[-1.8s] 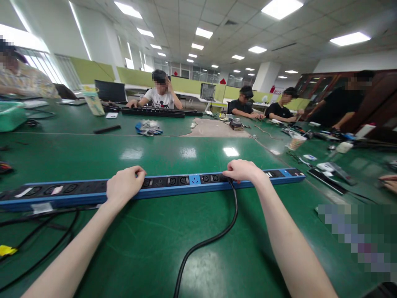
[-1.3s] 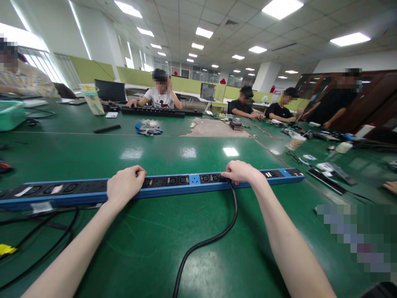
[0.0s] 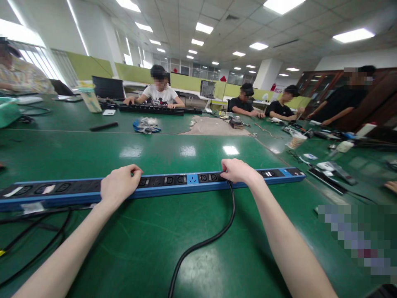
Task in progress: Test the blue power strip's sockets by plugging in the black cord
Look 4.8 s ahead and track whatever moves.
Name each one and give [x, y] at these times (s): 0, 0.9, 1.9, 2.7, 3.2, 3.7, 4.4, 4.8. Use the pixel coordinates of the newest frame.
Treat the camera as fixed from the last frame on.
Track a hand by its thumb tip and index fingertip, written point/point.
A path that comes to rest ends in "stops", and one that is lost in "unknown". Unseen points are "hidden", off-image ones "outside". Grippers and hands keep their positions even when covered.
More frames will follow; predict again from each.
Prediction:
black power cord with plug: [219, 234] [219, 235] [249, 224] [209, 206] [224, 208] [224, 210] [227, 209] [228, 209]
left hand: [140, 171]/[140, 173] [208, 182]/[207, 167] [223, 187]/[218, 171] [220, 160]/[222, 166] [209, 177]/[210, 172] stops
right hand: [225, 174]/[225, 172] [224, 172]/[226, 173] [256, 161]/[253, 160] [244, 173]/[248, 172] [243, 163]/[245, 164] stops

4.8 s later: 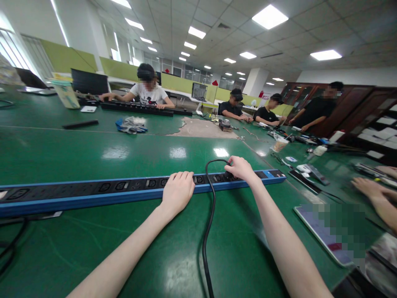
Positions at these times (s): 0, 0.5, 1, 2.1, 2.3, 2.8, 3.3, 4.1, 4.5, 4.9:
black power cord with plug: [213, 212] [210, 212] [211, 212] [210, 211] [209, 210] [217, 204] [208, 207] [282, 230] [288, 223] [272, 213]
left hand: [193, 180]/[195, 175] [193, 180]/[194, 175] [193, 180]/[195, 174] [193, 180]/[195, 174] [193, 180]/[195, 174] [193, 180]/[195, 174] [209, 175]/[213, 177] [283, 254]/[286, 258] [296, 248]/[289, 242] [266, 221]/[272, 221]
right hand: [227, 167]/[229, 165] [223, 167]/[227, 165] [226, 172]/[232, 175] [222, 168]/[228, 172] [223, 167]/[228, 170] [233, 155]/[237, 159] [244, 167]/[250, 169] [261, 195]/[253, 197] [273, 182]/[266, 179] [259, 174]/[261, 176]

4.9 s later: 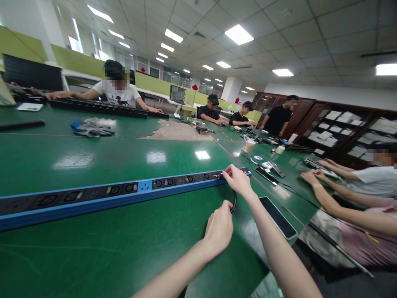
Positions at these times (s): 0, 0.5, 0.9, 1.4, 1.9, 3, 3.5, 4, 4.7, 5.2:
black power cord with plug: [234, 204] [221, 221] [221, 220] [217, 224] [215, 226] [213, 227] [217, 225] [232, 211] stops
left hand: [228, 212]/[234, 211] [211, 196]/[216, 188] [193, 189]/[202, 176] [197, 186]/[202, 175] stops
right hand: [225, 172]/[228, 173] [220, 171]/[219, 172] [218, 172]/[218, 169] [215, 174]/[216, 172] [214, 174]/[216, 172] [214, 172]/[217, 171] [217, 170]/[220, 171] [244, 158]/[243, 159] [234, 169]/[238, 168] [234, 171]/[236, 170]

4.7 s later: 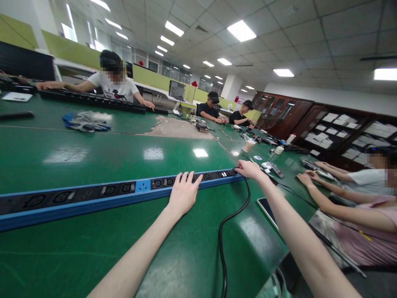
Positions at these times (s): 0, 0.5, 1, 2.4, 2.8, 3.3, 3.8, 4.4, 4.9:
black power cord with plug: [233, 214] [234, 215] [234, 216] [235, 215] [239, 213] [243, 213] [238, 217] stops
right hand: [235, 169]/[239, 168] [235, 172]/[237, 170] [234, 172]/[237, 170] [235, 165]/[240, 167] [248, 161]/[251, 161] [241, 169]/[243, 168] [239, 171]/[243, 170] stops

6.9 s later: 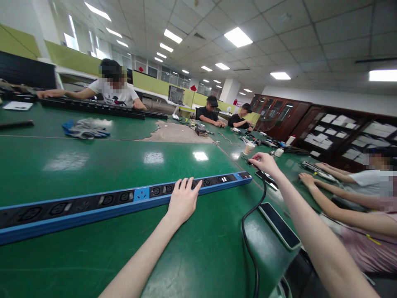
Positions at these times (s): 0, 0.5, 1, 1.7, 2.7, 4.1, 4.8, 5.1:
black power cord with plug: [245, 217] [244, 222] [234, 223] [227, 211] [233, 214] stops
right hand: [250, 160]/[253, 160] [247, 171]/[248, 169] [248, 178]/[246, 174] [244, 163]/[249, 165] [242, 173]/[246, 172] [240, 174]/[246, 174] [241, 170]/[245, 171] [241, 169]/[245, 171]

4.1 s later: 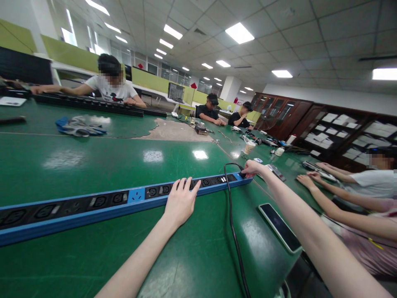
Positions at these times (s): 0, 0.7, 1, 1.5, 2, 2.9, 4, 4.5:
black power cord with plug: [231, 215] [232, 215] [232, 215] [231, 214] [231, 215] [228, 215] [241, 211] [241, 211]
right hand: [240, 175]/[247, 175] [241, 170]/[245, 171] [241, 169]/[245, 171] [242, 169]/[246, 168] [242, 169]/[246, 168] [247, 172]/[247, 170] [251, 168]/[254, 170] [250, 169]/[253, 170]

